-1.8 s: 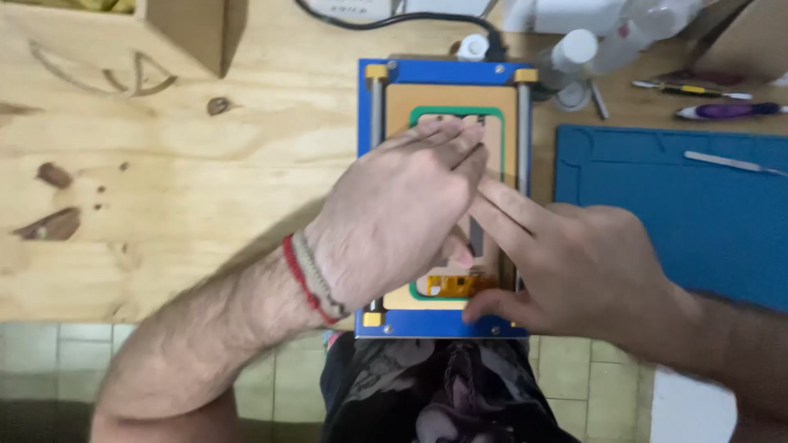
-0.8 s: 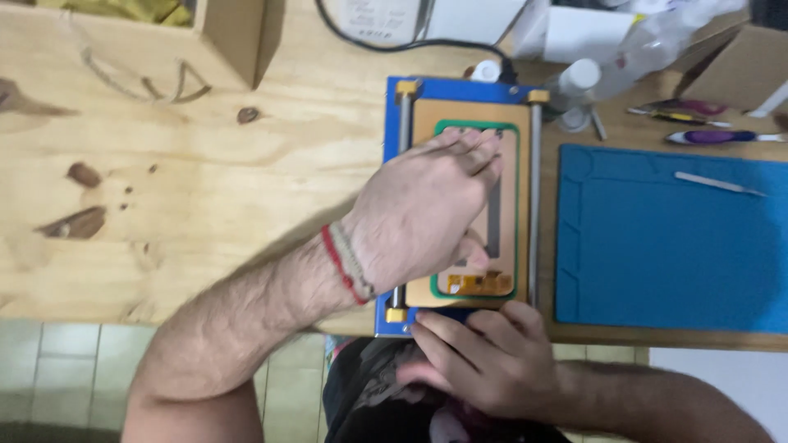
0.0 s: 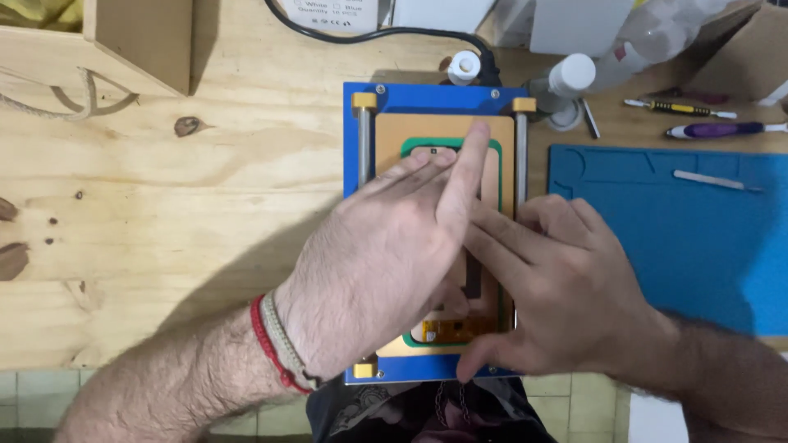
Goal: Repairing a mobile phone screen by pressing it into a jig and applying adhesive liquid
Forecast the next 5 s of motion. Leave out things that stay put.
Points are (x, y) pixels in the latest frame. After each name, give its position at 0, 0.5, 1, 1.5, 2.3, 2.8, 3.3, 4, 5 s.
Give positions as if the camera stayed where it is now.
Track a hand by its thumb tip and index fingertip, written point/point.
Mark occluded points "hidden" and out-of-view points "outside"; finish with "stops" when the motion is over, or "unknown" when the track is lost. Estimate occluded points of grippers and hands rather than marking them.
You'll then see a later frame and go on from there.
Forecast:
phone screen panel with copper-colored back: (454, 245) (458, 241) (458, 246) (466, 257) (468, 276) (468, 258) (462, 251) (462, 253) (460, 241)
left hand: (438, 262)/(477, 128) (443, 263)/(468, 238) (456, 302)/(465, 256) (437, 330)/(470, 278) (434, 343)/(473, 286) (436, 330)/(474, 281) (445, 306)/(460, 257) (443, 302)/(461, 252) (444, 312)/(452, 204)
right hand: (448, 383)/(455, 221) (464, 428)/(472, 266) (493, 302)/(472, 249) (455, 284)/(459, 179) (523, 294)/(482, 252) (450, 296)/(438, 176) (486, 366)/(489, 224) (458, 362)/(486, 241) (478, 345)/(470, 182)

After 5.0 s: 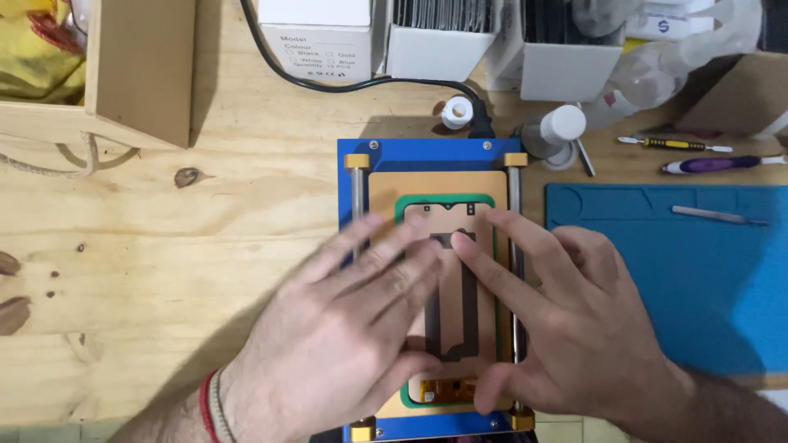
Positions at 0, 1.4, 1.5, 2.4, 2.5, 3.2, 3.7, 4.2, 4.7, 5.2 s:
left hand: (438, 369)/(442, 261) (428, 376)/(420, 238) (424, 381)/(419, 231) (428, 358)/(412, 244) (426, 359)/(416, 235) (431, 369)/(415, 233) (435, 382)/(410, 240) (437, 380)/(412, 234) (424, 369)/(416, 231) (433, 376)/(410, 243)
right hand: (471, 409)/(459, 241) (412, 412)/(445, 252) (412, 422)/(429, 226) outside/(444, 262) outside/(450, 323) (519, 388)/(475, 225) (559, 369)/(484, 215) (548, 393)/(493, 231) outside/(527, 364) (515, 399)/(470, 224)

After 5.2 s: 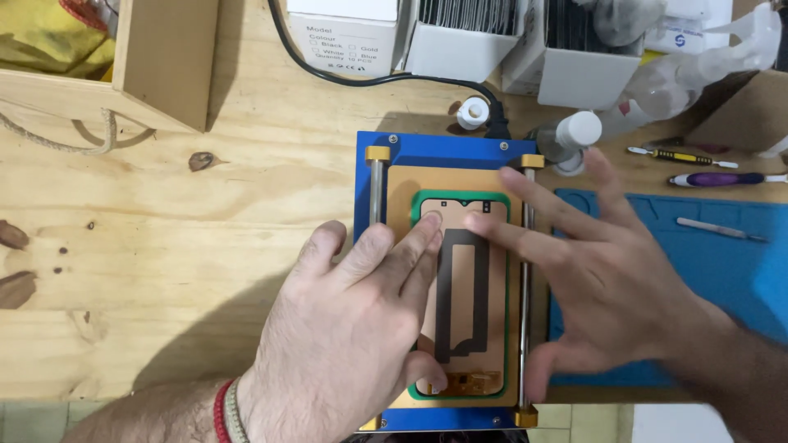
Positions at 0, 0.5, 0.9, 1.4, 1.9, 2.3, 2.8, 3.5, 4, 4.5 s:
left hand: (439, 370)/(424, 236) (441, 370)/(426, 230) (434, 365)/(420, 230) (433, 365)/(424, 234) (428, 362)/(429, 234) (430, 378)/(430, 218) (482, 318)/(460, 210) (492, 344)/(504, 254) (492, 340)/(502, 252) (493, 335)/(453, 259)
right hand: (524, 395)/(485, 220) (547, 400)/(507, 229) outside/(571, 419) outside/(568, 413) outside/(459, 349) (488, 393)/(438, 245) (643, 226)/(602, 189) (600, 214)/(576, 195) (596, 212)/(575, 192) (595, 201)/(574, 187)

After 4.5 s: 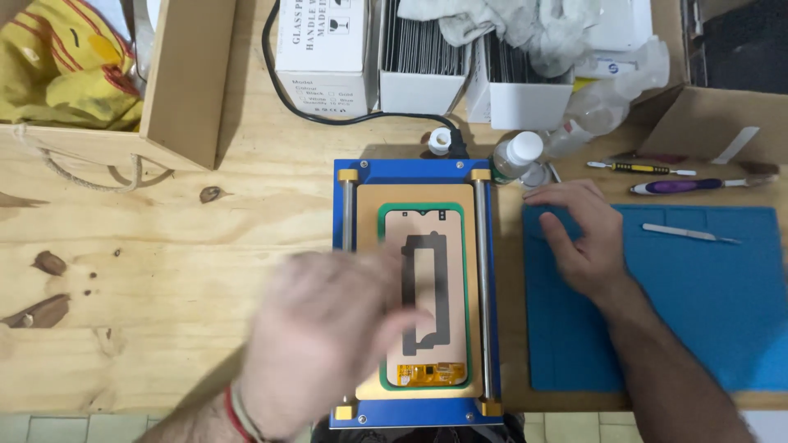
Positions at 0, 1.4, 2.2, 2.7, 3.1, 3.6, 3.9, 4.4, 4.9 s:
left hand: (429, 323)/(399, 263) (342, 365)/(394, 231) (299, 188)/(254, 191) (277, 169)/(283, 171) (304, 177)/(321, 195) (315, 182)/(323, 203) stops
right hand: (543, 214)/(529, 204) (512, 219)/(510, 212) (508, 215)/(509, 206) (511, 215)/(523, 221) (508, 216)/(522, 222) outside/(452, 367) outside/(449, 355) outside/(440, 396) outside/(444, 378)

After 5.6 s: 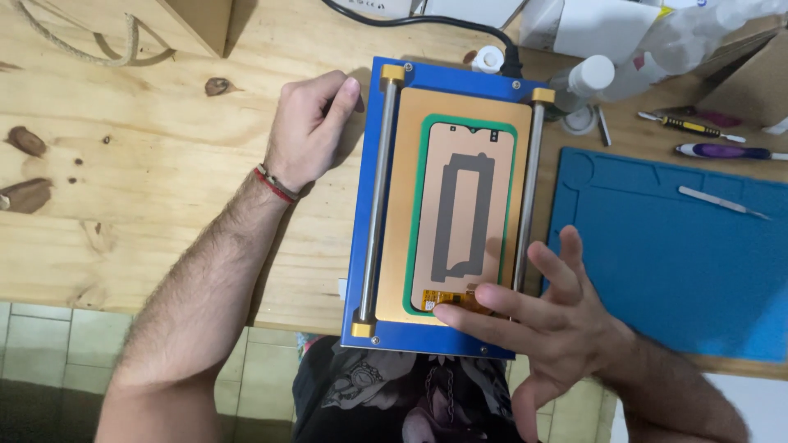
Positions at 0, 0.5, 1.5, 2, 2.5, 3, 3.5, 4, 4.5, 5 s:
left hand: (354, 82)/(355, 116) (354, 83)/(357, 117) (355, 81)/(357, 113) (354, 81)/(358, 114) (349, 76)/(361, 105) (368, 94)/(387, 56) (366, 93)/(383, 60) (369, 92)/(384, 58) (370, 101)/(383, 58) (370, 92)/(386, 56)
right hand: outside/(454, 321) (573, 440)/(490, 314) (579, 399)/(497, 289) (569, 394)/(484, 293) (578, 376)/(514, 270) (539, 199)/(546, 130) (538, 193)/(528, 148) (537, 195)/(529, 149) (538, 204)/(529, 152) (622, 195)/(527, 142)

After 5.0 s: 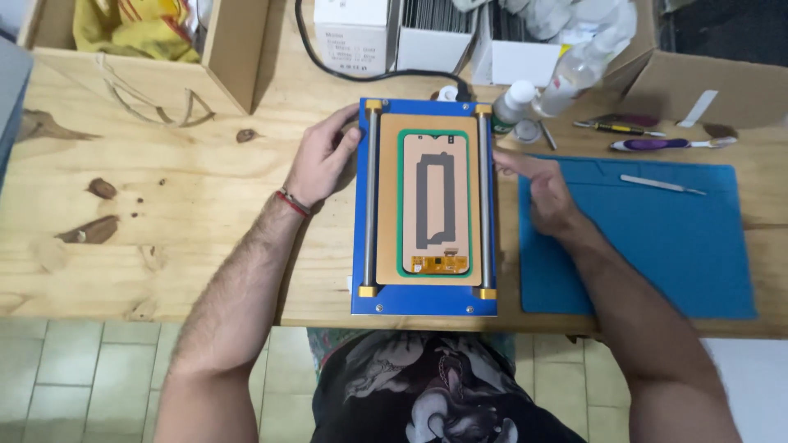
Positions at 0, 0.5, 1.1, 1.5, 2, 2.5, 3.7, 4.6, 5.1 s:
left hand: (356, 125)/(366, 101) (357, 121)/(368, 100) (343, 124)/(365, 101) (358, 125)/(367, 99) (345, 120)/(366, 101) (349, 129)/(363, 107) (337, 140)/(361, 110) (347, 145)/(362, 111) (344, 132)/(367, 100)
right hand: (548, 174)/(480, 151) (502, 185)/(490, 156) (497, 199)/(490, 152) (489, 204)/(487, 158) (499, 198)/(488, 158) (505, 213)/(496, 180) (497, 210)/(485, 174) (502, 207)/(486, 176) (502, 196)/(484, 165)

